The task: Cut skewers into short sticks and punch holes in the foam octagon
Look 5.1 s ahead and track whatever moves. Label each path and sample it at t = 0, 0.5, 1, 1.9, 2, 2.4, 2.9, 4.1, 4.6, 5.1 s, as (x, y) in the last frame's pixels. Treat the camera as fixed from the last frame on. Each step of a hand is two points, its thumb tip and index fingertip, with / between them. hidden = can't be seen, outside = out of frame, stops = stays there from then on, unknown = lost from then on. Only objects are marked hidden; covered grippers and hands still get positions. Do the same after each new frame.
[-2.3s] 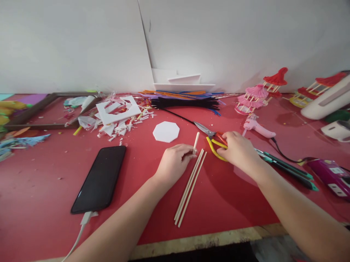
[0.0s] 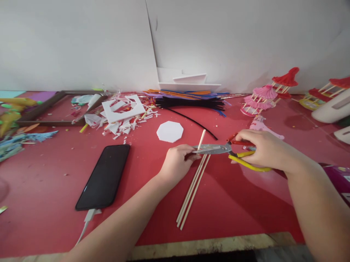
red and yellow handled scissors: hidden hidden hidden (232, 153) (233, 145) (235, 129) (224, 136) (214, 151) stops
long wooden skewer: (201, 141) (201, 141) (200, 143) (203, 136) (206, 128) (219, 100) (207, 109) (202, 136) (204, 135) (205, 138)
short wooden stick: hidden hidden hidden (199, 154) (199, 150) (192, 148) (190, 150) hidden hidden hidden
left hand: (197, 156)/(198, 157) (197, 156)/(191, 146) (197, 156)/(193, 145) (202, 159)/(192, 146) (200, 157)/(191, 143) (187, 152)/(190, 152) (181, 142)/(185, 141) (190, 148)/(191, 147) (195, 149)/(192, 149) (193, 151)/(193, 151)

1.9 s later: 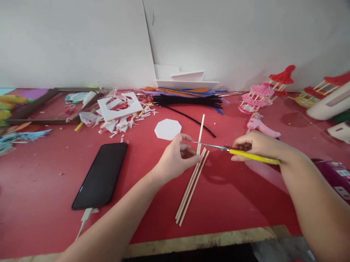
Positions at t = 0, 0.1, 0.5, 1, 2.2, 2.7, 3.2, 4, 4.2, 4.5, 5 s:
red and yellow handled scissors: (230, 150) (231, 142) (233, 126) (222, 133) (212, 148) stops
long wooden skewer: (201, 134) (204, 126) (217, 97) (205, 107) (200, 134) (202, 132) (203, 135) (206, 136) stops
short wooden stick: (197, 151) (197, 148) (190, 146) (188, 148) hidden hidden hidden hidden hidden hidden hidden
left hand: (201, 157)/(191, 143) (198, 154)/(190, 141) (186, 150)/(188, 150) (179, 140)/(184, 139) (188, 145)/(189, 144) (193, 146)/(190, 147) (191, 148)/(191, 149) (192, 150)/(193, 149) (192, 150)/(193, 149) (191, 149)/(192, 150) (192, 149)/(194, 148)
right hand: (232, 160)/(240, 156) (231, 152)/(239, 149) (227, 136)/(236, 137) (219, 144)/(230, 141) (209, 159)/(216, 152) (213, 153)/(219, 154) (214, 154)/(220, 150) (214, 156)/(220, 151) (214, 156)/(219, 152) (214, 158)/(220, 154) (216, 153)/(223, 150)

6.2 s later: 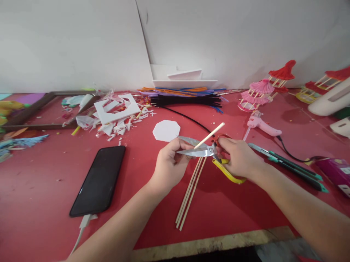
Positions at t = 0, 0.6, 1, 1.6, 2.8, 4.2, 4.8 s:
left hand: (190, 153)/(191, 155) (186, 159)/(200, 156) (184, 160)/(197, 158) (185, 160)/(202, 159) (186, 156)/(199, 152) (187, 155)/(198, 155) (186, 158)/(198, 160)

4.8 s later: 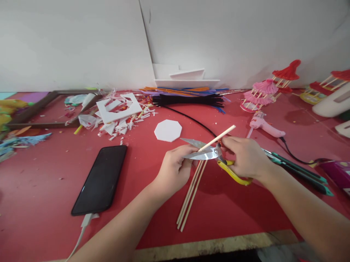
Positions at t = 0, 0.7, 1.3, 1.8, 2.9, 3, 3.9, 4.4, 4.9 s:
red and yellow handled scissors: (218, 154) (214, 152) (217, 153) (221, 158) (222, 156) (225, 159) (217, 153) (215, 149) (219, 135)
long wooden skewer: (212, 142) (208, 137) (210, 139) (216, 148) (214, 142) (219, 146) (203, 133) (197, 129) (159, 118)
left hand: (188, 158)/(200, 160) (189, 154)/(197, 163) (193, 155)/(199, 164) (206, 163)/(198, 177) (206, 162)/(197, 171) (208, 166)/(198, 177) (195, 149)/(193, 161) (192, 146)/(193, 156) (165, 131)/(169, 137)
right hand: (220, 159)/(227, 155) (216, 157)/(223, 154) (220, 158)/(225, 155) (223, 159)/(227, 157) (222, 160)/(232, 158) (223, 160)/(233, 159) (219, 160)/(227, 159) (211, 159)/(219, 152) (216, 144)/(227, 145)

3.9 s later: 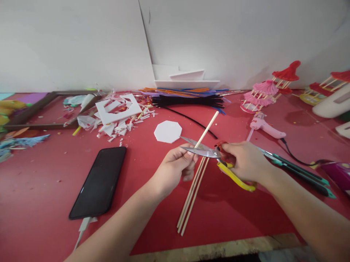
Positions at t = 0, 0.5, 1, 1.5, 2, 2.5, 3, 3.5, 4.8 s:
red and yellow handled scissors: (218, 155) (216, 151) (219, 136) stops
long wooden skewer: (203, 135) (198, 131) (159, 119) (198, 137) (205, 153) (204, 155) (205, 156) (205, 156) (209, 163)
left hand: (196, 151)/(194, 163) (193, 148)/(193, 158) (165, 132)/(169, 139) (192, 149)/(194, 155) (200, 160)/(201, 164) (197, 163)/(199, 162) (196, 165)/(200, 164) (195, 165)/(199, 164) (193, 166)/(196, 171)
right hand: (219, 162)/(228, 161) (212, 161)/(220, 154) (217, 146)/(227, 146) (221, 143)/(226, 141) (212, 154)/(204, 152) (213, 158)/(203, 156) (215, 160)/(205, 159) (216, 160)/(206, 159) (217, 165)/(213, 169)

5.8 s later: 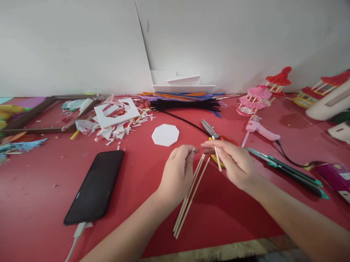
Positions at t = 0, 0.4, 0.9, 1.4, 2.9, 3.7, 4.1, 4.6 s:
long wooden skewer: (217, 154) (207, 152) (202, 152) (199, 152) (197, 153) stops
right hand: (219, 151)/(205, 145) (206, 154)/(200, 152) (203, 156)/(198, 156) (202, 159)/(195, 154) (201, 159)/(191, 153) (200, 159)/(197, 152) (198, 158)/(195, 158) (197, 159)/(197, 160)

